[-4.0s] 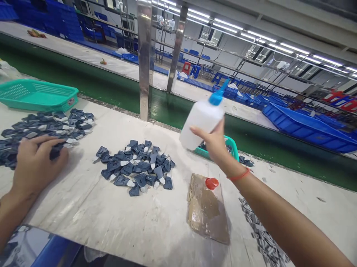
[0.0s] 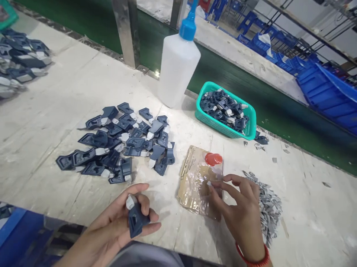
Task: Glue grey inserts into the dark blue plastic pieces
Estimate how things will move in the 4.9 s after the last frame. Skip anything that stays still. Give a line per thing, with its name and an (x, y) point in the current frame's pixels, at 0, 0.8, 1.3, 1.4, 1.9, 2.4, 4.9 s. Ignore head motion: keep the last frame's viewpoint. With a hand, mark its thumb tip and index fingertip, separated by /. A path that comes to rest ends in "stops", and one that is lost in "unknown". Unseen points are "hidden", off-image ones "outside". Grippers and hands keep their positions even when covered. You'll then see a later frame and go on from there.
dark blue plastic piece: (136, 217) (133, 220) (141, 218) (149, 215) (160, 213) (161, 213) hidden
small grey insert: (209, 183) (206, 184) (220, 184) (213, 185) (210, 184) (170, 219) hidden
left hand: (141, 209)/(143, 188) (134, 215)/(142, 196) (138, 209)/(149, 195) (147, 210)/(156, 194) (160, 214)/(162, 205) (162, 214)/(167, 203) (120, 167)/(139, 173)
right hand: (213, 187)/(215, 185) (209, 187)/(212, 185) (220, 190)/(224, 186) (218, 192)/(222, 188) (215, 191)/(221, 188) (175, 225)/(177, 219) (237, 240)/(236, 227)

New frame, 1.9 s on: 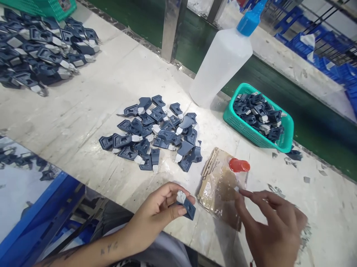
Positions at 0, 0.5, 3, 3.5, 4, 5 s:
dark blue plastic piece: hidden hidden (151, 166) (169, 186) (193, 213) (183, 213)
small grey insert: (237, 190) (195, 215) hidden hidden hidden hidden
small grey insert: hidden hidden (253, 232) (248, 241) (262, 235) (249, 234)
left hand: (187, 208)/(188, 200) (188, 208)/(193, 199) (152, 155)/(167, 164) unknown
right hand: (243, 198)/(249, 196) (199, 222)/(204, 217) (257, 253)/(258, 239) (249, 252)/(252, 249) (256, 253)/(266, 242) (255, 248)/(257, 240)

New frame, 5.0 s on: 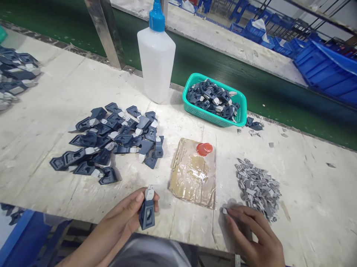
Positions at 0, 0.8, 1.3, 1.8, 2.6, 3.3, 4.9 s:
dark blue plastic piece: (147, 211) (144, 202) (143, 200) (148, 200) (153, 203) (154, 205) hidden
small grey insert: (225, 211) (200, 170) (198, 169) (199, 170) (163, 205) (161, 207) hidden
left hand: (145, 192)/(152, 192) (141, 194)/(150, 185) (139, 193)/(150, 183) (147, 198)/(155, 193) (154, 202)/(159, 200) (154, 204)/(161, 204) unknown
right hand: (231, 221)/(231, 214) (204, 173)/(204, 171) (200, 172)/(202, 169) (206, 175)/(208, 173) (168, 208)/(166, 203) (168, 214)/(164, 210) (229, 209)/(231, 193)

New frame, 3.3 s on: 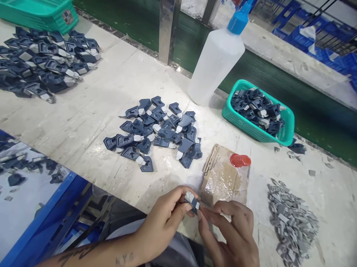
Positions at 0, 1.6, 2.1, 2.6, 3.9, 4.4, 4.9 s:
dark blue plastic piece: (146, 164) (146, 164) (146, 164) (151, 167) (172, 198) (168, 197) (176, 200)
right hand: (202, 215)/(202, 210) (271, 229)/(270, 212) (274, 223)/(277, 222) (270, 240)/(274, 222) unknown

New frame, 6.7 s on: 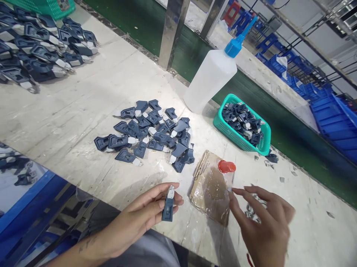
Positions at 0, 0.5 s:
dark blue plastic piece: (168, 206) (176, 205)
small grey insert: (229, 189) (192, 213)
left hand: (167, 197)/(176, 187) (176, 200)/(178, 192)
right hand: (233, 195)/(236, 193) (197, 215)/(201, 216)

